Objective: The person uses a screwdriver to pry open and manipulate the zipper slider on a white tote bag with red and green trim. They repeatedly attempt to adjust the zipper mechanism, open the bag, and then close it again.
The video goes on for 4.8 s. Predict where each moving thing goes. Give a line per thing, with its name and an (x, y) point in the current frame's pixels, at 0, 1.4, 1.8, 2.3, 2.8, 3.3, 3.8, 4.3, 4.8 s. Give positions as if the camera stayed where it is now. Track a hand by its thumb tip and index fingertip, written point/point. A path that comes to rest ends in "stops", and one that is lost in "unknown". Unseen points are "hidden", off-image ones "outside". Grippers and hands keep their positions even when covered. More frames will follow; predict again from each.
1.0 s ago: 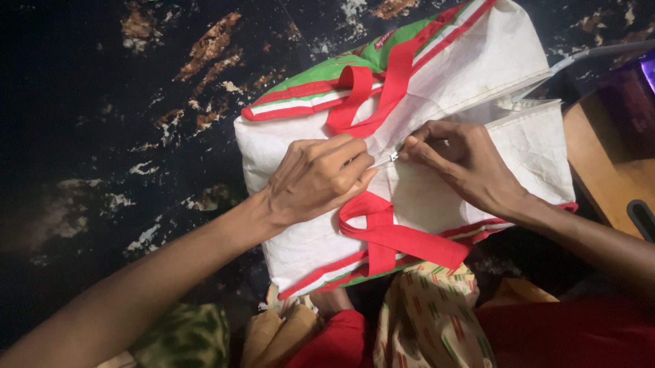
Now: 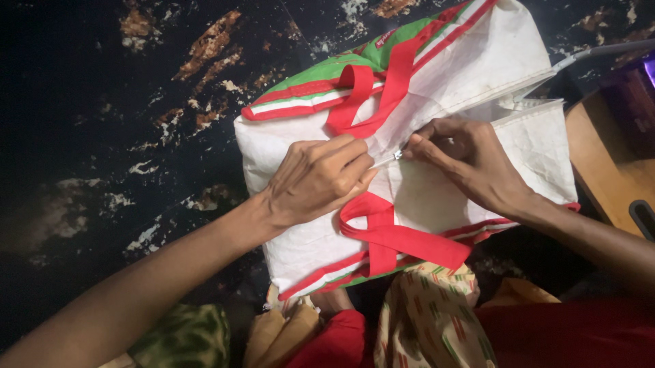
left hand: (371, 170)/(354, 170) (390, 168)/(377, 159) (380, 170)/(363, 165) (387, 167)/(378, 150) (388, 165)/(381, 153) (385, 165)/(376, 157) stops
right hand: (415, 146)/(411, 150) (421, 142)/(416, 148) (430, 138)/(426, 146) (431, 131)/(424, 140) (425, 136)/(420, 143) (433, 133)/(427, 136) (440, 129)/(437, 139) stops

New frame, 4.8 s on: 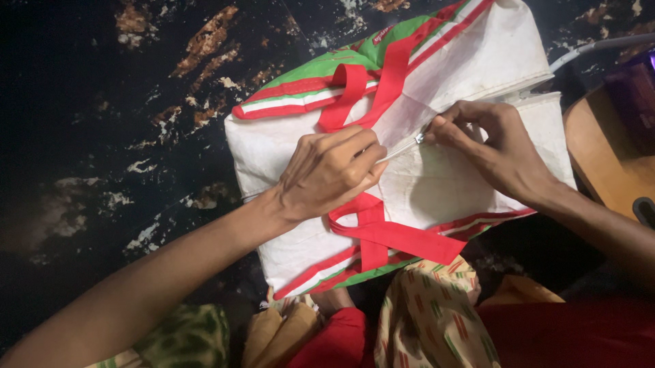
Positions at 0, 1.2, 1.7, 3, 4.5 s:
left hand: (379, 164)/(373, 155) (375, 168)/(368, 159) (373, 168)/(366, 160) (386, 183)/(382, 171) (362, 156)/(356, 105)
right hand: (439, 126)/(431, 136) (456, 122)/(449, 125) (528, 90)/(522, 89) (580, 84)/(574, 94) (425, 226)/(399, 197)

